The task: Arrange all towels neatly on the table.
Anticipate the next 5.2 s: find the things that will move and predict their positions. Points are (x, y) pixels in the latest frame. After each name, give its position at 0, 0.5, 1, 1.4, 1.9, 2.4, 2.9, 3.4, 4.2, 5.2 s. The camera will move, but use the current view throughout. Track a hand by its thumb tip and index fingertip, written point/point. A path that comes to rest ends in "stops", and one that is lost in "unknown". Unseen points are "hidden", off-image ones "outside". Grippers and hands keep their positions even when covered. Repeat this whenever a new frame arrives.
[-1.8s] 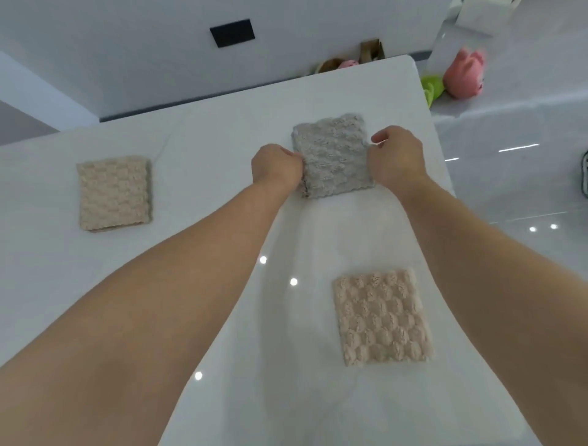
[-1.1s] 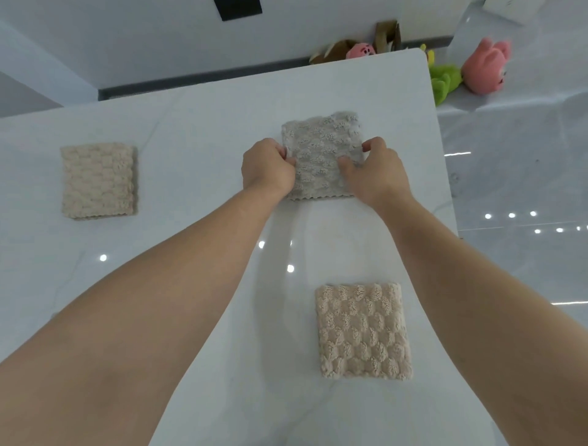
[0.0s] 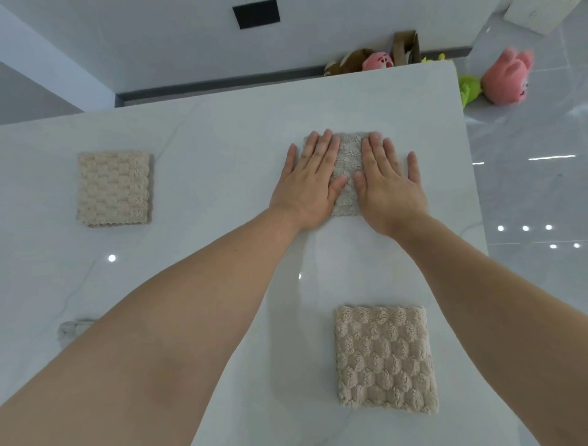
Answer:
beige folded towel: (386, 358) (386, 358) (386, 358) (386, 358) (386, 358) (381, 345) (384, 344) (381, 341) (378, 352) (382, 352)
left hand: (341, 173)/(330, 138) (331, 172)/(312, 137) (319, 289)/(313, 247) (295, 376)/(297, 325) (314, 403)/(317, 378) (349, 376)/(337, 372) (350, 363)/(341, 374) (351, 371)/(330, 353) (338, 319)/(339, 322) (379, 401)/(366, 328)
right hand: (360, 170)/(370, 139) (360, 175)/(371, 143) (356, 253)/(356, 224) (336, 329)/(335, 290) (383, 366)/(378, 329) (409, 354)/(419, 323) (415, 356)/(433, 329) (404, 356)/(428, 324) (405, 330)/(421, 333) (396, 380)/(403, 325)

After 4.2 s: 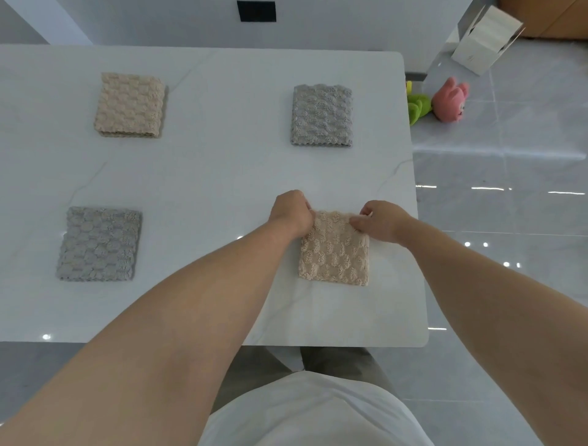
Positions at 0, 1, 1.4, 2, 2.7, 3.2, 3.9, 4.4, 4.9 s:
left hand: (307, 211)/(308, 215) (332, 269)/(327, 219) (337, 270)/(327, 216) (335, 267)/(327, 210) (310, 265)/(292, 220) (177, 264)/(182, 251) (60, 259)/(70, 251) (41, 242)/(57, 227) (57, 246)/(69, 241)
right hand: (354, 219)/(365, 226) (345, 250)/(353, 218) (342, 258)/(350, 215) (354, 266)/(352, 216) (335, 244)/(337, 216) (212, 253)/(218, 255) (120, 262)/(129, 249) (96, 237)/(106, 229) (88, 258)/(94, 244)

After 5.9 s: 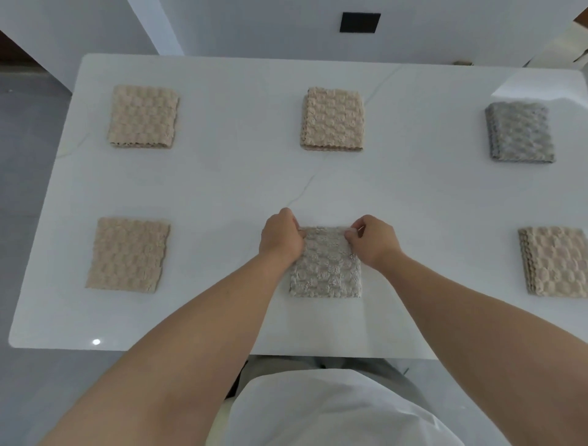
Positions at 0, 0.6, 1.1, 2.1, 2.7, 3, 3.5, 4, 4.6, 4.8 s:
left hand: (298, 230)/(294, 227) (321, 280)/(316, 225) (308, 298)/(317, 266) (303, 238)/(298, 233) (294, 181)/(293, 179) (306, 127)/(309, 134) (314, 123)/(307, 129) (308, 128)/(305, 135) (298, 130)/(301, 124) (303, 130)/(302, 120)
right hand: (351, 230)/(355, 230) (335, 270)/(344, 222) (341, 300)/(342, 262) (345, 258)/(348, 236) (354, 219)/(356, 207) (357, 147)/(355, 142) (311, 82)/(305, 81) (314, 85)/(307, 91) (318, 84)/(318, 88) (346, 76)/(344, 73)

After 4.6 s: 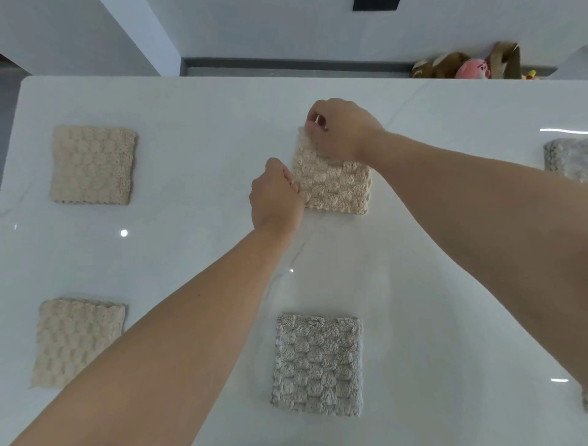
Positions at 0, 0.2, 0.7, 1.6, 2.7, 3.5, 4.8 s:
beige folded towel: (77, 340) (77, 340) (77, 340) (77, 340) (77, 340) (77, 340) (67, 350)
left hand: (284, 187)/(288, 180) (291, 186)/(290, 170) (329, 160)/(320, 132) (318, 157)/(300, 127) (179, 363)/(175, 329) (21, 369)/(42, 341) (36, 347)/(42, 306)
right hand: (311, 123)/(312, 124) (349, 114)/(347, 106) (369, 153)/(372, 131) (361, 164)/(370, 136) (215, 341)/(225, 292) (64, 347)/(92, 317) (82, 358)/(81, 320)

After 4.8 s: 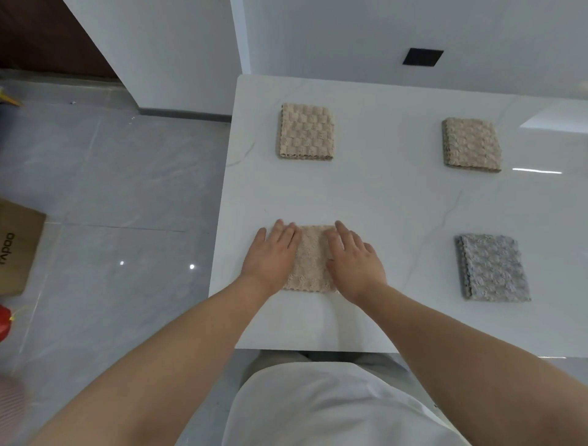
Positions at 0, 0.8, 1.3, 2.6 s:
left hand: (282, 259)/(296, 222) (308, 270)/(292, 233) (282, 107)/(283, 117) (302, 131)/(298, 111)
right hand: (333, 259)/(331, 230) (322, 272)/(328, 229) (332, 134)/(332, 132) (319, 128)/(325, 110)

